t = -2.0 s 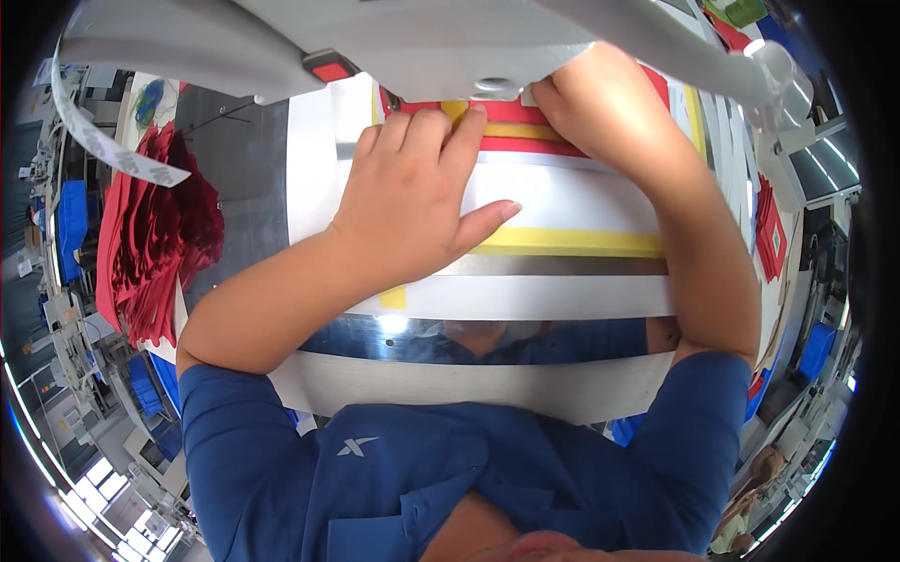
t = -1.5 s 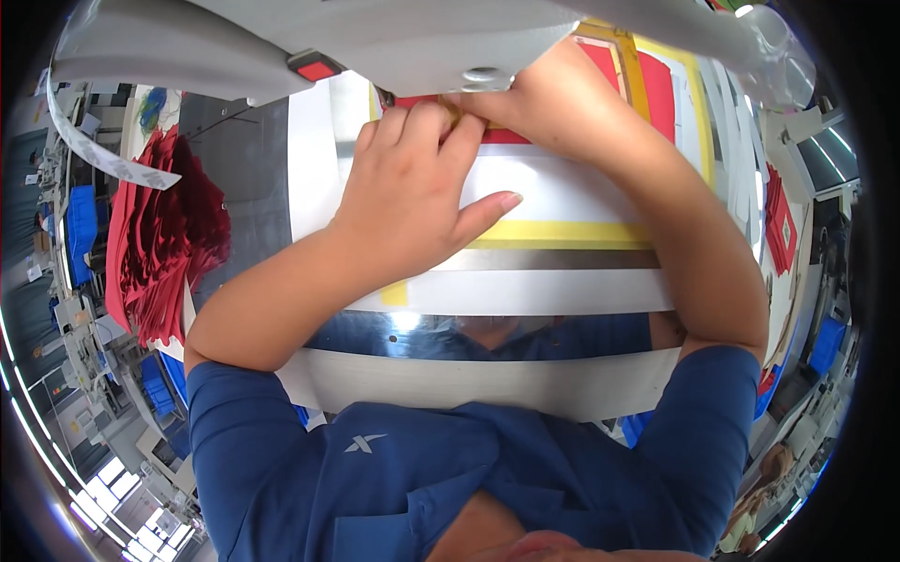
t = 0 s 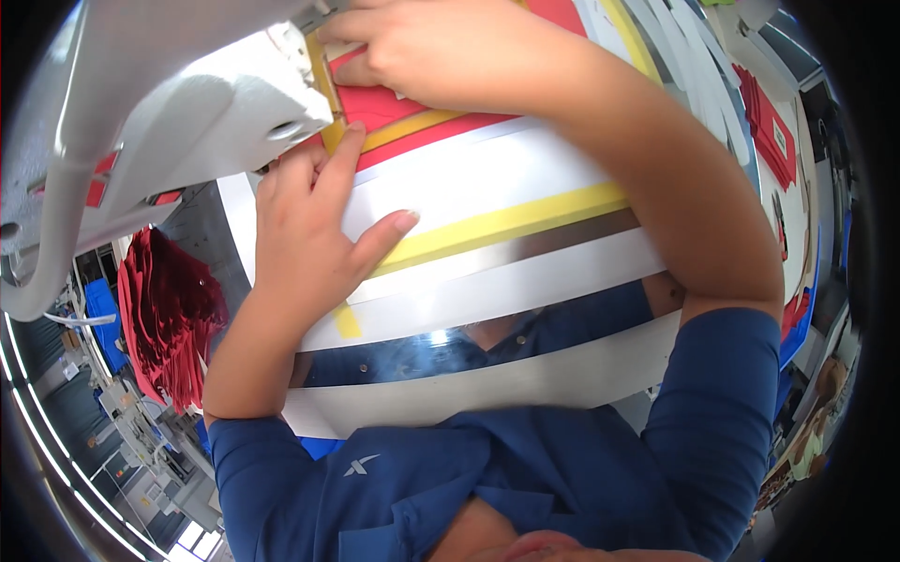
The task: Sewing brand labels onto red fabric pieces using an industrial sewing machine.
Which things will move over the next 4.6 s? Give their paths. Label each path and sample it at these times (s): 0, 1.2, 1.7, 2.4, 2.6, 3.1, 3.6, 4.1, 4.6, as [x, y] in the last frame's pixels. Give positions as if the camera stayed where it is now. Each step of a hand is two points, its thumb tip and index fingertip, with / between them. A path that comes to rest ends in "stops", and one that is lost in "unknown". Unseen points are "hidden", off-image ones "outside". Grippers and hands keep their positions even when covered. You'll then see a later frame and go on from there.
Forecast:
red fabric piece with brand label: [394, 107] [394, 88] [391, 90] [400, 96] [400, 102] [430, 102] [402, 93] [400, 96] [445, 97]
left hand: [404, 220]/[357, 134] [411, 229]/[356, 132] [414, 228]/[353, 132] [421, 203]/[364, 109] [373, 212]/[303, 132] [516, 225]/[463, 116] [484, 237]/[459, 129] [493, 257]/[467, 136] [534, 257]/[494, 130]
right hand: [374, 83]/[375, 72] [392, 68]/[353, 54] [343, 38]/[312, 27] [407, 76]/[367, 73] [414, 77]/[368, 71] [415, 57]/[419, 47] [400, 69]/[359, 70] [392, 73]/[362, 77] [433, 55]/[428, 50]

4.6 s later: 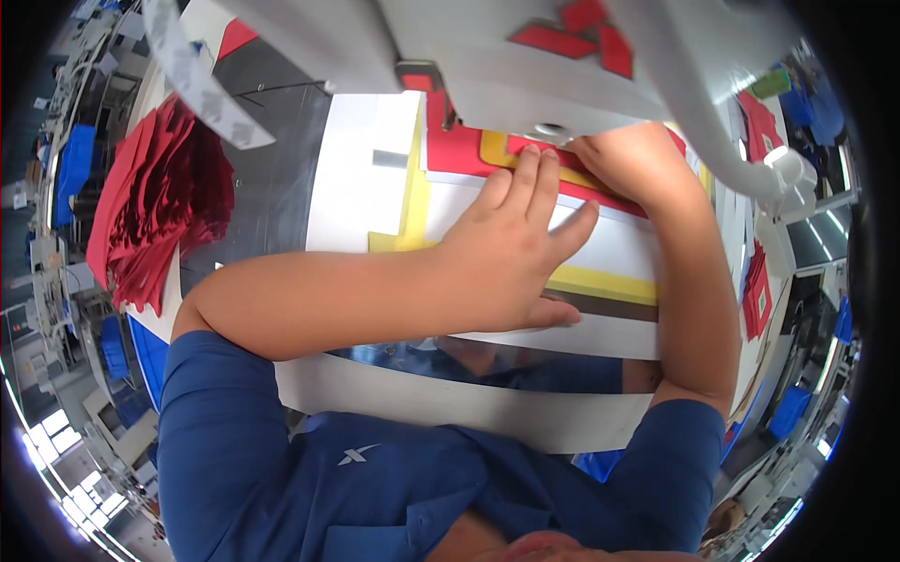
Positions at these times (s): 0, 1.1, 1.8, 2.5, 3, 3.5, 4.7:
red fabric piece with brand label: [567, 160] [535, 124] [542, 144] [526, 179] [557, 197] [552, 206] [597, 202]
left hand: [568, 312]/[589, 206] [576, 281]/[594, 182] [569, 314]/[594, 220] [553, 352]/[582, 264] [543, 280]/[553, 187] [517, 277]/[543, 206] [569, 216]/[602, 174]
right hand: [574, 124]/[568, 116] [576, 105]/[568, 90] [569, 130]/[563, 119] [561, 170]/[531, 149] [655, 207]/[645, 182] [632, 219]/[634, 199] [659, 196]/[664, 196]

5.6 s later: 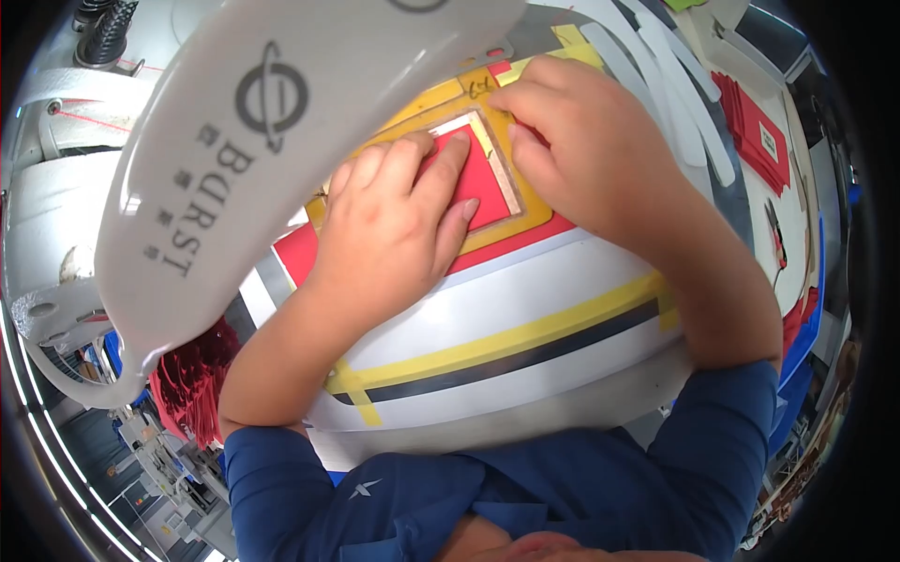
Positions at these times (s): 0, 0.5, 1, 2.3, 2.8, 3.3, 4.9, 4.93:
red fabric piece with brand label: [471, 190] [485, 208] [464, 196] [420, 202] [377, 217] [337, 235] [304, 245] [304, 245]
left hand: [461, 206]/[464, 142] [456, 204]/[451, 149] [475, 270]/[428, 192] [446, 282]/[410, 197] [407, 297]/[374, 212] [369, 314]/[337, 238] [389, 322]/[387, 259] [388, 322]/[386, 259]
right hand: [523, 131]/[524, 121] [518, 191]/[498, 159] [521, 180]/[486, 136] [488, 176]/[466, 138] [441, 192]/[422, 154] [417, 212]/[391, 169] [399, 244]/[418, 249] [400, 248]/[417, 252]

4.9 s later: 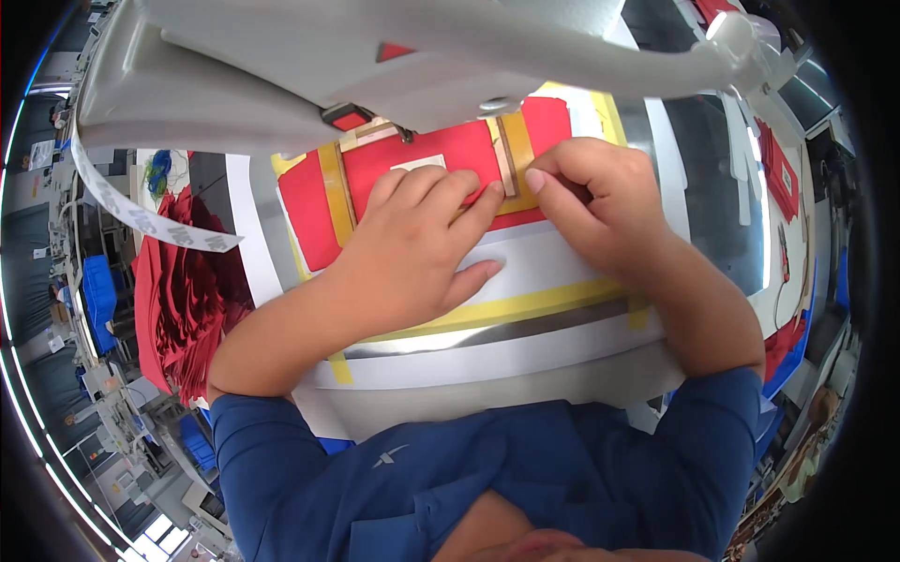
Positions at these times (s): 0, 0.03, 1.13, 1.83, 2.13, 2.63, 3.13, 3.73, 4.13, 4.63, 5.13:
red fabric piece with brand label: [419, 163] [418, 163] [436, 177] [414, 167] [424, 140] [438, 136] [440, 143] [443, 133] [506, 97] [377, 142] [292, 188]
left hand: [484, 263]/[504, 196] [483, 263]/[502, 196] [458, 202]/[462, 147] [438, 185]/[443, 133] [418, 158]/[424, 114] [399, 127]/[412, 89] [420, 138]/[417, 111] [314, 125]/[317, 109] [392, 106]/[393, 88] [284, 174]/[281, 148] [310, 213]/[304, 191]
right hand: [538, 178]/[548, 188] [537, 182]/[547, 192] [523, 246]/[520, 235] [517, 239]/[512, 227] [505, 212]/[497, 195] [509, 201]/[501, 170] [507, 232]/[517, 213] [504, 235]/[496, 213] [504, 226]/[496, 204] [512, 224]/[502, 206] [527, 209]/[522, 197]

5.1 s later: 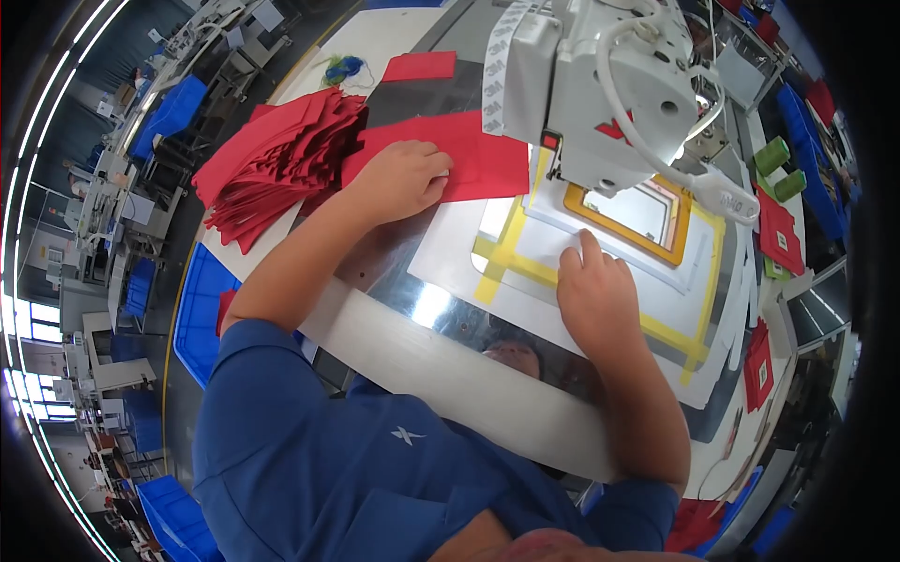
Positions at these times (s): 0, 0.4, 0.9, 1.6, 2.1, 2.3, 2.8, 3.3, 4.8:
red fabric piece with brand label: [443, 157] [440, 160] [190, 229] [247, 315] hidden hidden hidden hidden hidden
white backing strip: hidden hidden hidden hidden hidden hidden [742, 330] [627, 255] [629, 224]
left hand: [438, 182]/[445, 167] [409, 154]/[429, 143] [175, 230]/[178, 213] [214, 232]/[212, 231] [546, 292]/[568, 272] [578, 308]/[601, 290] [570, 307]/[594, 290] [569, 344]/[597, 316] [577, 334]/[614, 272]
right hand: [573, 278]/[575, 269] [575, 275]/[579, 267] [594, 266]/[601, 261] [603, 279]/[609, 272] [705, 289]/[711, 291] [747, 309]/[753, 317] [747, 318]/[749, 324] [650, 269]/[655, 262] [721, 264]/[725, 270]

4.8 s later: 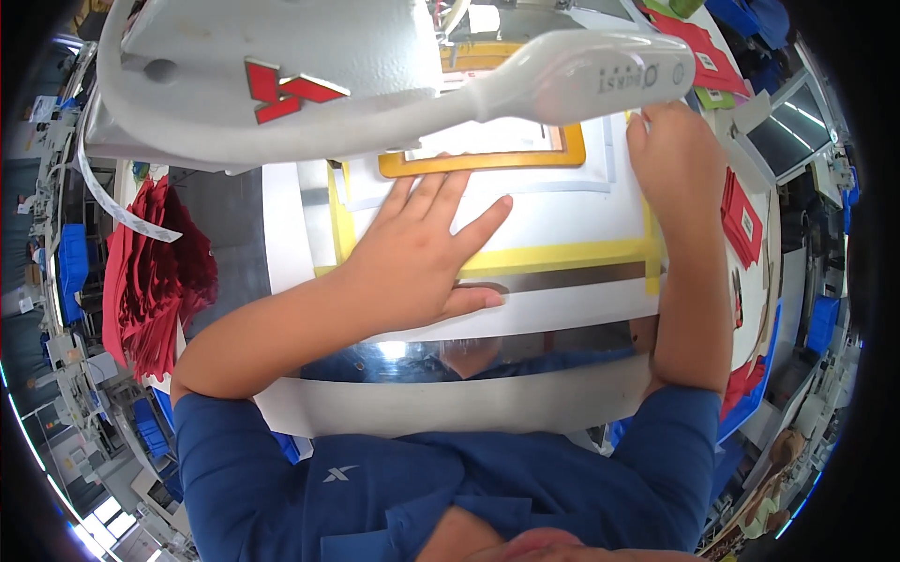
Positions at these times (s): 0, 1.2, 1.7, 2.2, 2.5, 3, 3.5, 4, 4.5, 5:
white backing strip: [492, 138] [512, 125] hidden hidden hidden hidden hidden hidden hidden hidden
plain red fabric piece: hidden hidden [110, 276] [119, 261] [122, 257] [119, 250] [155, 232] [222, 234] [259, 202] [391, 157]
left hand: [492, 300]/[502, 205] [468, 294]/[469, 199] [284, 284]/[254, 227] [126, 307]/[118, 286] [122, 307]/[119, 292] [105, 300]/[100, 284] [273, 285]/[227, 224] [348, 334]/[301, 261] [340, 323]/[284, 241] [379, 282]/[333, 193]
right hand: [642, 122]/[652, 127] [552, 173]/[542, 152] [456, 188]/[455, 168] [440, 196]/[434, 166] [436, 194]/[428, 160] [434, 200]/[425, 160] [433, 252]/[425, 228] [385, 294]/[374, 268] [427, 255]/[411, 200] [537, 226]/[547, 186]

